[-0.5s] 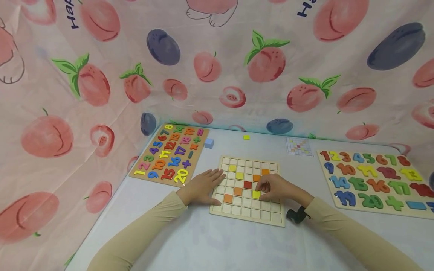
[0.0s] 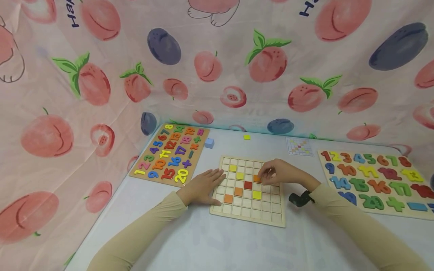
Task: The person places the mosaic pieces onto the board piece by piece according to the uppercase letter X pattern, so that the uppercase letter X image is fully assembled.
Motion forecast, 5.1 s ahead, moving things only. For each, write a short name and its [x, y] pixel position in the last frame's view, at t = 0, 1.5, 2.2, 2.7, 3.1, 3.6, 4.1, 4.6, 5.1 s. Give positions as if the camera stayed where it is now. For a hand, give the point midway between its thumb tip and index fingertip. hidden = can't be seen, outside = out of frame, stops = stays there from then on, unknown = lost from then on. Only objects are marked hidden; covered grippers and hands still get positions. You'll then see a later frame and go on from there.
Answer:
yellow square mosaic tile: [247, 138] [247, 138] [246, 141] [244, 146] [245, 147] [246, 147] [249, 148] [253, 154] [261, 176]
right hand: [262, 181] [248, 135] [246, 141] [246, 145] [246, 146] [248, 148] [250, 150] [254, 156] [262, 177]

